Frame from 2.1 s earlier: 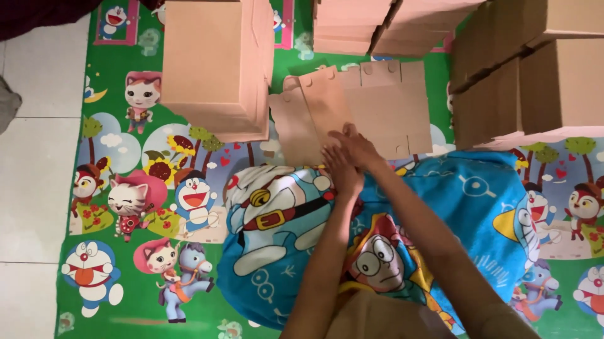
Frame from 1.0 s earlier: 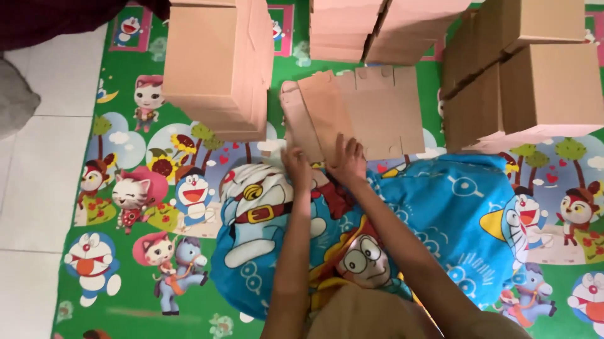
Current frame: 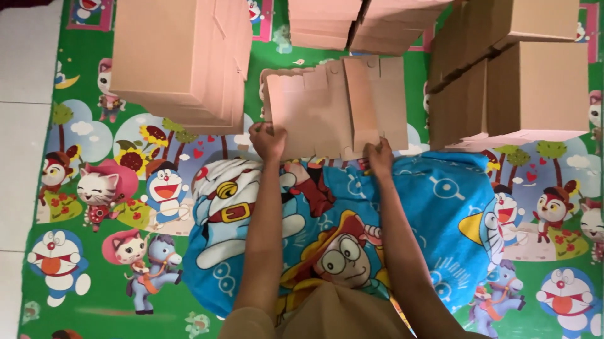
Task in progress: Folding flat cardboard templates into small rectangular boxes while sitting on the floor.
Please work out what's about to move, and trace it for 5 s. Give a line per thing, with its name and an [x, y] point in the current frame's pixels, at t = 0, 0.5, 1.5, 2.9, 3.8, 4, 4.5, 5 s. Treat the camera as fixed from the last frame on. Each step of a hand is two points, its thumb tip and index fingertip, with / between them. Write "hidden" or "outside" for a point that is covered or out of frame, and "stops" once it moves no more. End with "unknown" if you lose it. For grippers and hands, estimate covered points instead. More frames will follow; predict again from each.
brown cardboard box template: [323, 109] [333, 105] [335, 107] [339, 116] [324, 108] [319, 109] [318, 117] [317, 117]
left hand: [284, 130]/[273, 126] [331, 119]/[332, 88] [349, 122]/[342, 100] [287, 140]/[288, 135] [306, 144]/[279, 131] [321, 144]/[283, 128] [329, 146]/[320, 128] [347, 162]/[345, 140]
right hand: [369, 143]/[375, 137] [352, 153]/[349, 135] [345, 165]/[346, 143] [390, 153]/[402, 139] [352, 153]/[359, 152] [360, 150]/[362, 162] [354, 157]/[368, 153] [347, 153]/[359, 157]

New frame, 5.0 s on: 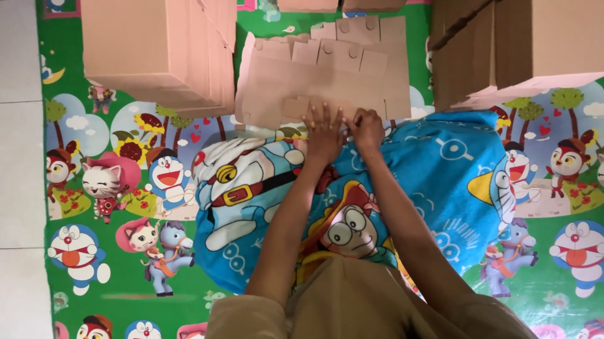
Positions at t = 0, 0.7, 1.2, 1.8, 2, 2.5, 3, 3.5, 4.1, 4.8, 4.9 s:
brown cardboard box template: [311, 85] [327, 81] [329, 76] [334, 75] [333, 82] [332, 76] [336, 77] [334, 80] [340, 86] stops
left hand: [346, 130]/[342, 107] [281, 133]/[293, 117] [277, 137]/[282, 113] [297, 145]/[287, 119] [284, 128]/[286, 132] [297, 137]/[290, 116] [302, 140]/[296, 121] [291, 144]/[293, 112] [354, 73]/[342, 36] [352, 92]/[362, 60] [356, 102]/[367, 78]
right hand: [345, 121]/[358, 124] [381, 95]/[401, 73] [313, 128]/[310, 121] [317, 119]/[311, 114] [313, 138]/[307, 118] [309, 132]/[295, 117] [311, 145]/[299, 123] [342, 106]/[331, 97] [392, 66]/[385, 37] [396, 78]/[378, 48] [398, 80]/[377, 62]

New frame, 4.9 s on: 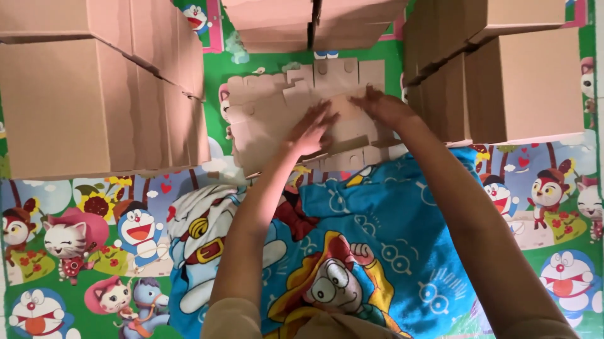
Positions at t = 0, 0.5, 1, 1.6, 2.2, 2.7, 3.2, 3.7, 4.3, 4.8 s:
brown cardboard box template: [311, 122] [318, 127] [320, 127] [319, 127] [316, 136] [312, 130] [296, 131] [300, 136] [263, 150] [264, 150]
left hand: [330, 139]/[339, 115] [316, 110]/[305, 86] [337, 145]/[325, 108] [272, 122]/[261, 104] [298, 156]/[283, 125] [291, 126]/[286, 115] [387, 143]/[383, 136] [346, 158]/[345, 151] [293, 173]/[293, 172] [297, 178]/[292, 167]
right hand: [372, 115]/[349, 98] [356, 144]/[340, 97] [362, 138]/[329, 103] [367, 140]/[324, 108] [367, 142]/[321, 112] [348, 126]/[350, 98] [360, 158]/[371, 154] [333, 163]/[354, 155] [305, 185]/[304, 184] [300, 176]/[307, 176]

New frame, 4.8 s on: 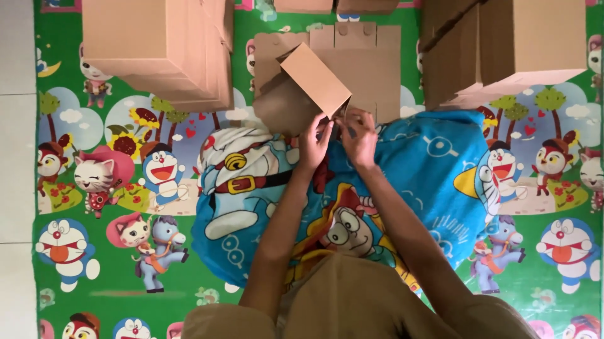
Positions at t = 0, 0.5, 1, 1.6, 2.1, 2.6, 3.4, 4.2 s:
brown cardboard box template: [304, 94] [305, 94] [305, 98] [316, 95] [355, 69] [309, 71] [311, 83] [312, 86]
left hand: [331, 124]/[327, 114] [332, 123]/[331, 121] [337, 126]/[332, 124] [341, 133]/[338, 120] [406, 114]/[417, 100] [303, 121]/[303, 116] [344, 136]/[336, 125] [345, 137]/[340, 126]
right hand: [335, 120]/[341, 120] [337, 123]/[341, 127] [339, 121]/[343, 126] [335, 125]/[342, 121] [383, 119]/[407, 107] [385, 113]/[382, 110] [346, 131]/[345, 132] [347, 129]/[347, 130]

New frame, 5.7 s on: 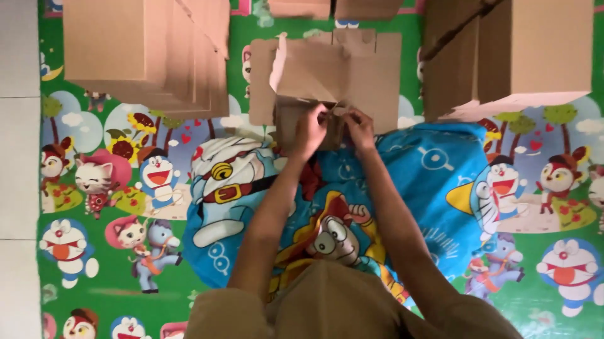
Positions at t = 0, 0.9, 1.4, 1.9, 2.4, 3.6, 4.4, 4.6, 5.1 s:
brown cardboard box template: [310, 89] [305, 93] [305, 93] [306, 92] [302, 92] [338, 121] [302, 96] [289, 85] [301, 89]
left hand: [326, 116]/[327, 113] [333, 128]/[330, 119] [331, 127]/[329, 119] [329, 124]/[326, 114] [327, 122]/[325, 112] [292, 125]/[288, 118] [254, 118]/[266, 130] [272, 120]/[276, 120] [330, 141]/[319, 139]
right hand: [344, 114]/[344, 116] [338, 126]/[341, 131] [333, 127]/[340, 135] [339, 123]/[340, 122] [337, 121]/[339, 123] [368, 107]/[364, 109] [410, 100]/[409, 102] [349, 123]/[349, 125] [331, 103]/[345, 115]

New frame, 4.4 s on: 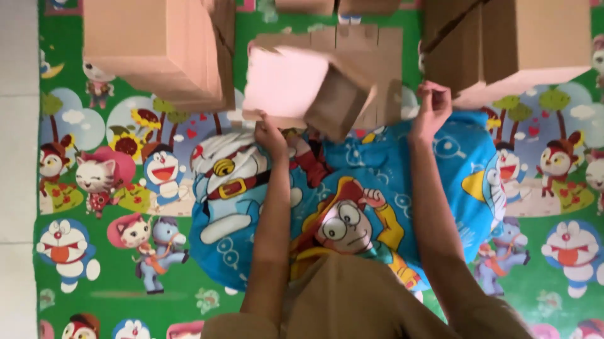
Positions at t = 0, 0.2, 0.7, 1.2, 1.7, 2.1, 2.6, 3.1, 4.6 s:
brown cardboard box template: [310, 91] [296, 82] [309, 84] [299, 86] [307, 92] [300, 91] [297, 93] [320, 75] [326, 68]
left hand: [263, 114]/[275, 127] [280, 116]/[283, 118] [341, 132]/[330, 131] [312, 121]/[312, 120] [322, 125]/[322, 117] [315, 126]/[314, 114] [322, 123]/[314, 120] [349, 99]/[341, 83] [322, 129]/[317, 121]
right hand: [418, 88]/[417, 90] [359, 114]/[359, 117] [338, 98]/[351, 110] [344, 113]/[343, 116] [323, 121]/[328, 121] [318, 128]/[321, 124] [330, 118]/[339, 118] [326, 124]/[329, 123] [325, 122]/[326, 121]

